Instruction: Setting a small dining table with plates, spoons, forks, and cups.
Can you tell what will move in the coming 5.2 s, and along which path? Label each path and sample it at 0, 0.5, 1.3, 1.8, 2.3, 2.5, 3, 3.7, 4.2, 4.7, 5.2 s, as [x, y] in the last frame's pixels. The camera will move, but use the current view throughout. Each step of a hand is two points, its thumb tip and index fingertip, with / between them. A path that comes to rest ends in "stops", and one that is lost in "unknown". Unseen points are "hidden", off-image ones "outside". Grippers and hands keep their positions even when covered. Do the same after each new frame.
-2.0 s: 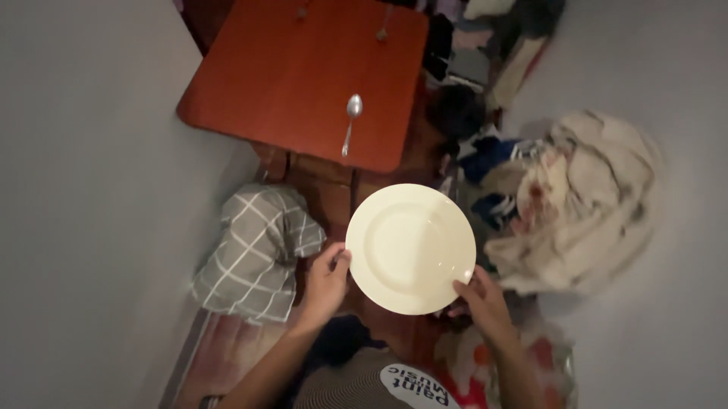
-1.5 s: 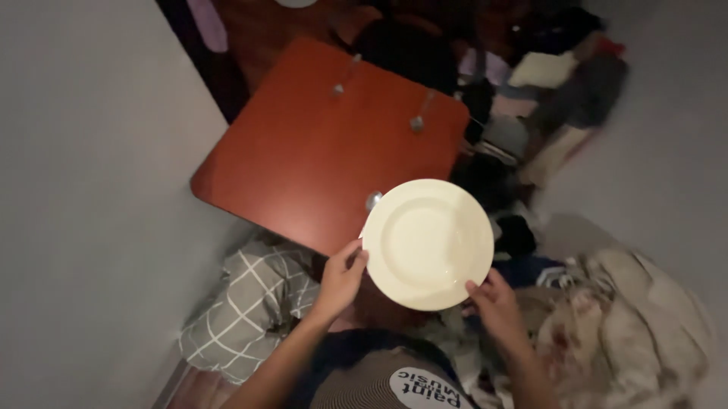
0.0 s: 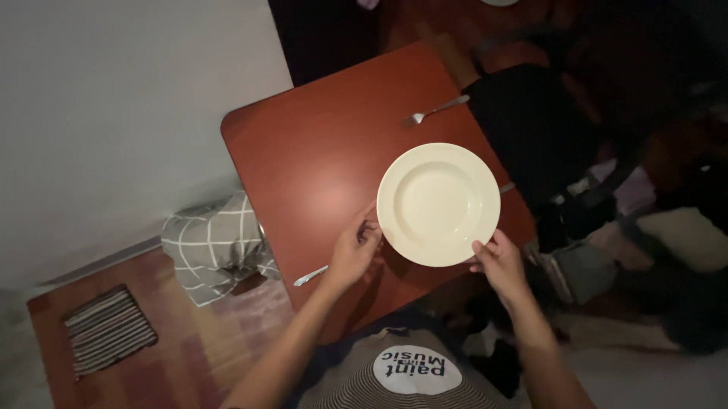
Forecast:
cream plate: [438, 204] [457, 160] [445, 153] [443, 149] [442, 158] [442, 158] [442, 158] [442, 158] hidden hidden hidden
left hand: [377, 231]/[377, 201] [418, 189]/[412, 170] [414, 182]/[406, 167] [413, 178]/[402, 164] [392, 187]/[392, 174] [381, 201]/[382, 190] [360, 284]/[360, 276] outside/[312, 405] outside outside outside
right hand: [474, 242]/[474, 232] [491, 182]/[494, 173] [477, 166]/[477, 157] [475, 161]/[477, 153] [487, 156]/[484, 152] [458, 147]/[452, 148] [405, 241]/[399, 245] [323, 312]/[322, 327] outside outside outside

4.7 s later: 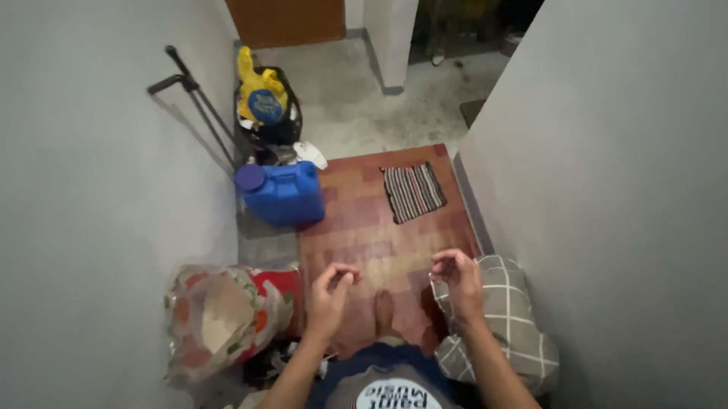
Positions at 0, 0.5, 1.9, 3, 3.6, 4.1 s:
left hand: [350, 274]/[356, 273] [371, 163]/[375, 164] outside outside outside outside
right hand: [462, 256]/[437, 259] [448, 160]/[427, 168] outside outside outside outside

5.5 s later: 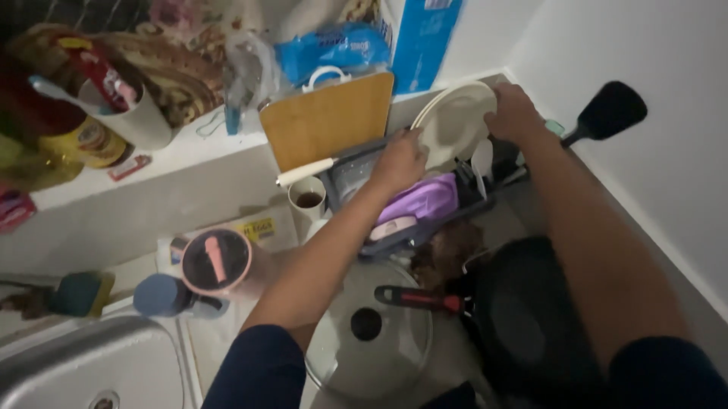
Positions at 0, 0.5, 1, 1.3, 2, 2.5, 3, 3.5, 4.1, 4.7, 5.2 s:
cream plate: [457, 123] [451, 123] [448, 123] [451, 123] [429, 99] [359, 198] [160, 408] outside outside hidden hidden
left hand: [420, 153]/[420, 128] [411, 145]/[409, 125] [409, 139]/[414, 131] [411, 137]/[414, 132] [372, 115]/[372, 109] [267, 325]/[274, 321] outside outside outside outside unknown
right hand: [487, 113]/[492, 87] [477, 111]/[485, 88] [483, 103]/[486, 91] [486, 93]/[487, 93] [482, 45]/[485, 38] [437, 163]/[443, 153] [253, 336]/[249, 333] outside outside outside unknown

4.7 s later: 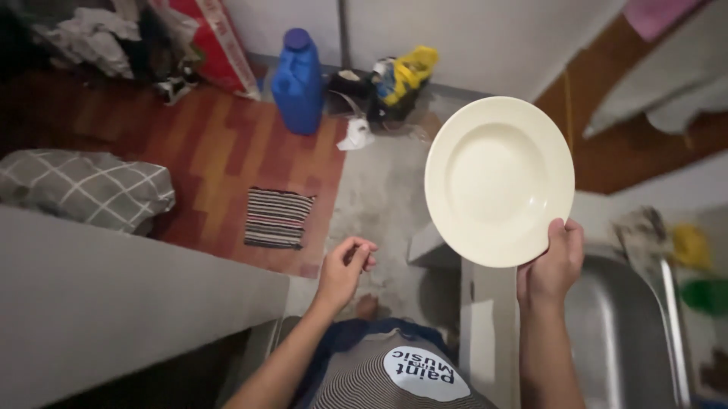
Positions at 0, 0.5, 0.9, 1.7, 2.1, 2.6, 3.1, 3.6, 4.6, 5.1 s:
cream plate: [499, 182] [392, 62] [296, 5] outside outside outside outside outside outside outside
left hand: [367, 248]/[375, 252] [317, 177]/[326, 180] [269, 128]/[278, 129] [131, 31]/[140, 31] outside outside outside outside outside outside
right hand: [559, 222]/[551, 216] [456, 89]/[448, 89] [360, 8]/[354, 11] outside outside outside outside outside outside outside

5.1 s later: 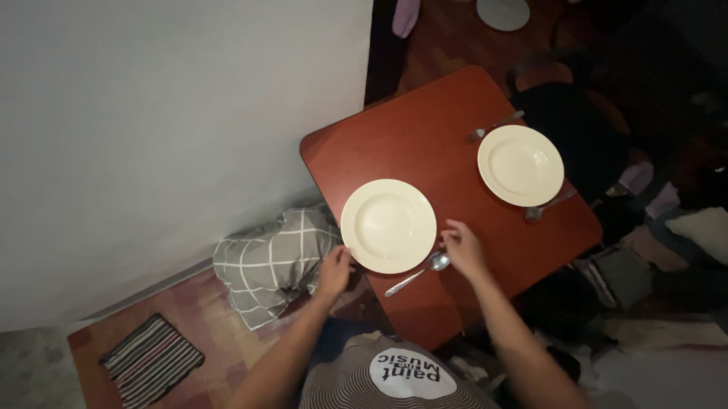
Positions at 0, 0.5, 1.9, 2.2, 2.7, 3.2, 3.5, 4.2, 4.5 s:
cream plate: [388, 226] [370, 231] hidden hidden hidden hidden hidden hidden hidden
left hand: [348, 249]/[352, 250] [308, 262]/[317, 257] outside outside outside outside outside outside outside
right hand: [447, 236]/[448, 222] [467, 259]/[449, 259] outside outside outside outside outside outside outside

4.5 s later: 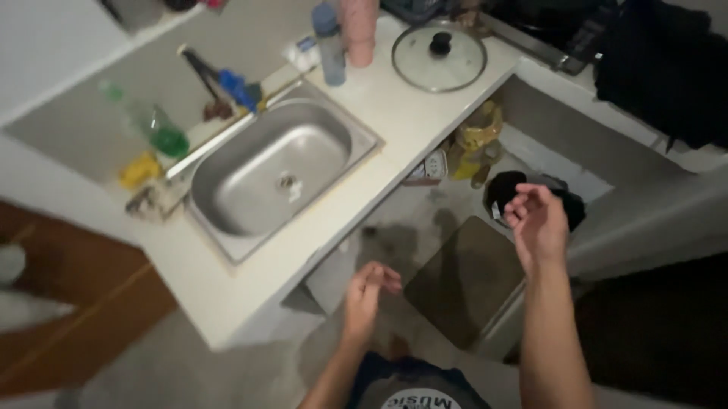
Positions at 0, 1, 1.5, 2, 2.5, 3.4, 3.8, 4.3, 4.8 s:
left hand: [379, 269]/[395, 280] [446, 13]/[455, 30] outside outside outside outside outside outside outside
right hand: [546, 192]/[524, 193] [508, 6]/[495, 14] outside outside outside outside outside outside outside

